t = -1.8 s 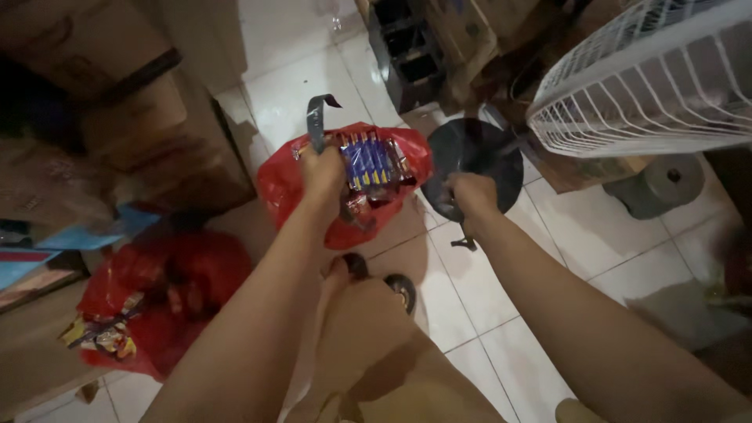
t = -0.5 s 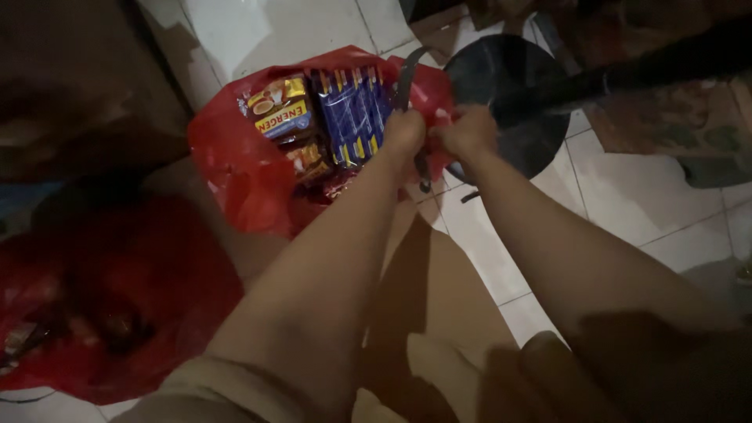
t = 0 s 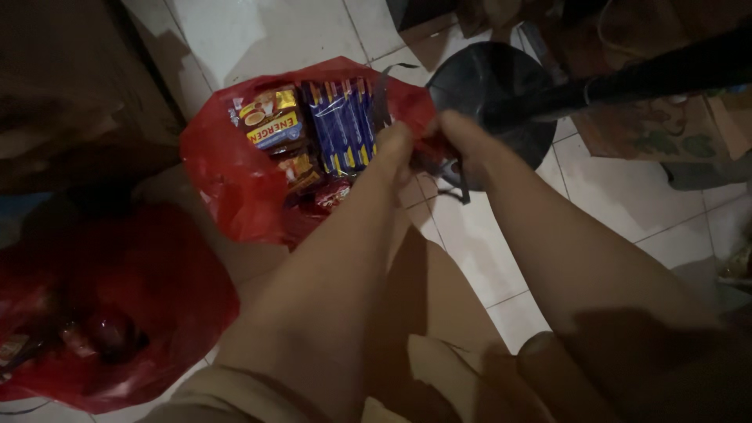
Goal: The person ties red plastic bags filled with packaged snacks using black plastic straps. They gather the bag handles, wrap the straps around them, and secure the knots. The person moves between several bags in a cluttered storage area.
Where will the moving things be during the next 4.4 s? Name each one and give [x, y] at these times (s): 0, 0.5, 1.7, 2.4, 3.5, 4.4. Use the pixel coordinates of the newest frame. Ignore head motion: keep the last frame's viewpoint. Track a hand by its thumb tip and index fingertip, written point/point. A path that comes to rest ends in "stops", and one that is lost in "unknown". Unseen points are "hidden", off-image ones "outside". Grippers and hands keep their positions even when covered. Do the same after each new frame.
red plastic bag of Energen and snack packets: [305, 150] [299, 159] [280, 151] [278, 150] [253, 183] [286, 177]
narrow black plastic strap: [452, 179] [435, 216] hidden [299, 220] [282, 173] [301, 154]
wide black plastic strap: [383, 108] [343, 144] [222, 153] [262, 234] [68, 185] [188, 219]
left hand: [406, 131]/[415, 127] [367, 139]/[375, 146] [244, 176]/[244, 183] [229, 197]/[242, 195] [84, 159]/[114, 172] [303, 82]/[298, 82]
right hand: [427, 130]/[418, 134] [423, 147]/[435, 145] [281, 162]/[287, 160] [240, 182]/[241, 195] [363, 149]/[382, 146] [313, 142]/[304, 142]

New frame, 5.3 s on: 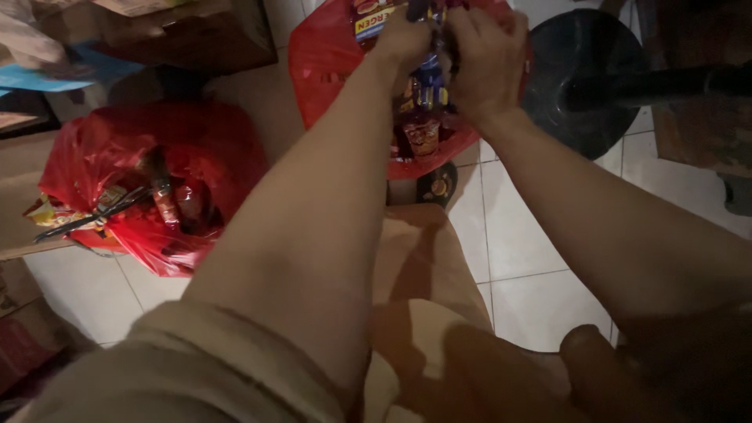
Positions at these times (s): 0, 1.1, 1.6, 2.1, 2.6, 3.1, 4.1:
narrow black plastic strap: [437, 47] [421, 76] [414, 55] [418, 60] [431, 65] [426, 59] hidden
wide black plastic strap: hidden [350, 111] [394, 91] [404, 99] hidden hidden [290, 84]
left hand: [433, 22]/[439, 13] [328, 54]/[340, 54] [391, 21]/[404, 29] [391, 3]/[398, 5] [425, 64]/[427, 59] [418, 43]/[427, 46] [327, 83]/[332, 92]
right hand: [445, 47]/[449, 33] [508, 30]/[507, 41] [416, 75]/[401, 68] [428, 53]/[425, 55] [433, 68]/[441, 53] [443, 67]/[433, 54] [399, 116]/[419, 86]

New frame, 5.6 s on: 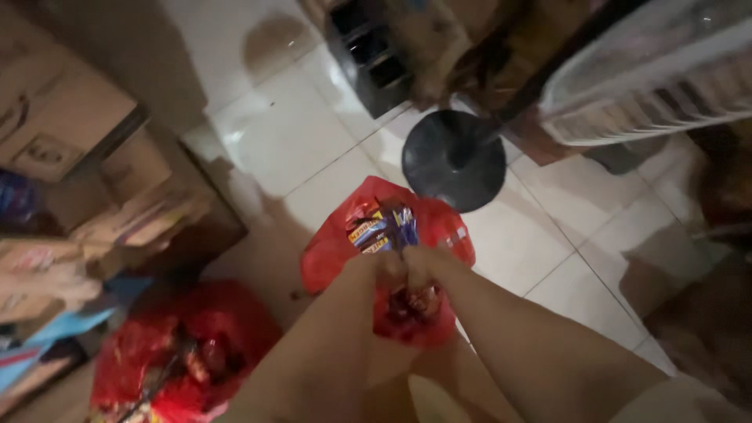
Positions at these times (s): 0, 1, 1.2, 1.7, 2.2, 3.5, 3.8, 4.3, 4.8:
red plastic bag of Energen and snack packets: [388, 253] [652, 234] [697, 227] outside outside outside outside outside outside
narrow black plastic strap: [394, 229] [666, 229] hidden hidden hidden hidden hidden hidden hidden
left hand: [393, 283]/[397, 275] [642, 259]/[629, 253] [687, 252]/[673, 247] outside outside outside outside outside outside
right hand: [412, 296]/[406, 272] [637, 270]/[628, 255] [673, 262]/[663, 252] outside outside outside outside outside outside

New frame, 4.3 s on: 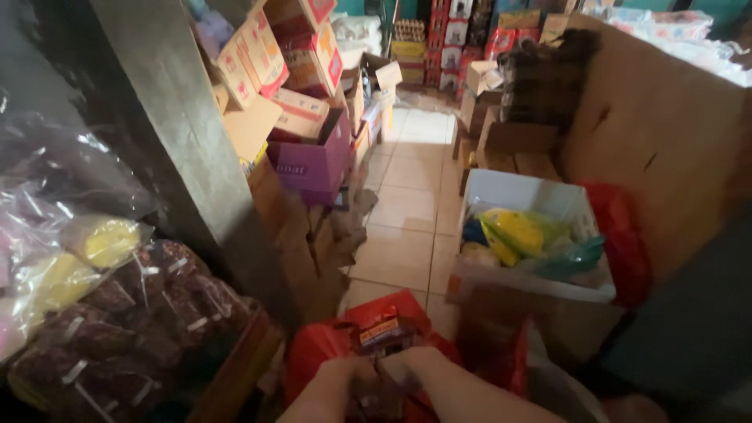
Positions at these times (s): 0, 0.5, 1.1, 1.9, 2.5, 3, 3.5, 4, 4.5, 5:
red plastic bag of Energen and snack packets: [374, 352] [386, 306] [388, 265] [391, 144] [417, 91] [422, 63] [429, 44] [431, 33] [438, 25] [452, 19]
wide black plastic strap: hidden hidden [382, 213] [403, 98] [427, 44] [432, 25] [436, 14] [440, 10] [447, 6] [463, 3]
left hand: [375, 393]/[370, 389] [397, 350]/[391, 341] [376, 240]/[375, 231] [396, 104]/[393, 104] [422, 54]/[417, 55] [428, 35]/[425, 36] [435, 21]/[430, 23] [438, 15]/[438, 14] [444, 11]/[444, 12] [461, 6]/[463, 5]
right hand: [377, 388]/[379, 391] [394, 354]/[381, 345] [381, 248]/[379, 242] [401, 109]/[404, 106] [426, 51]/[429, 44] [429, 35]/[433, 33] [435, 20]/[436, 19] [437, 15]/[438, 13] [443, 10]/[445, 9] [461, 7]/[462, 6]

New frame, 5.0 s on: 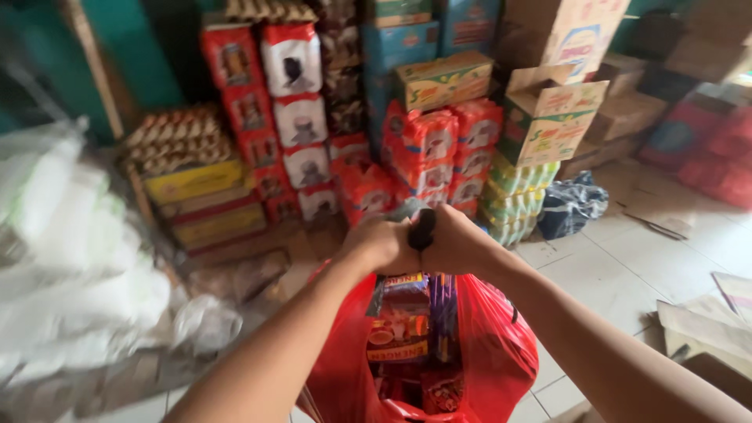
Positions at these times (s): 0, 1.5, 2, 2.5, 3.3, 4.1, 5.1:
red plastic bag of Energen and snack packets: [417, 347] [605, 188] [668, 180] [721, 162] [728, 124] [701, 123] [705, 162]
wide black plastic strap: [421, 228] [676, 101] [740, 103] outside outside [735, 85] [728, 124]
left hand: [432, 264]/[416, 230] [656, 113]/[654, 116] [722, 111]/[721, 113] outside outside [744, 84]/[738, 89] [732, 125]/[728, 129]
right hand: [422, 257]/[423, 246] [663, 113]/[662, 111] [731, 109]/[730, 105] outside outside [739, 89]/[738, 89] [729, 127]/[729, 131]

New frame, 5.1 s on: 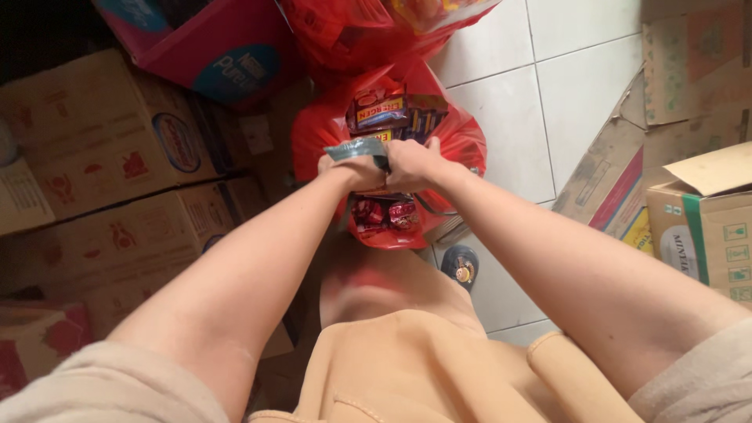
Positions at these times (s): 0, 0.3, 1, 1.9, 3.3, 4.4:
wide black plastic strap: [367, 152] [372, 159] [514, 120] outside outside outside
left hand: [391, 173]/[381, 159] [388, 170]/[378, 156] [524, 126]/[502, 124] outside outside outside
right hand: [394, 183]/[388, 164] [392, 186]/[390, 164] [547, 136]/[517, 126] outside outside outside

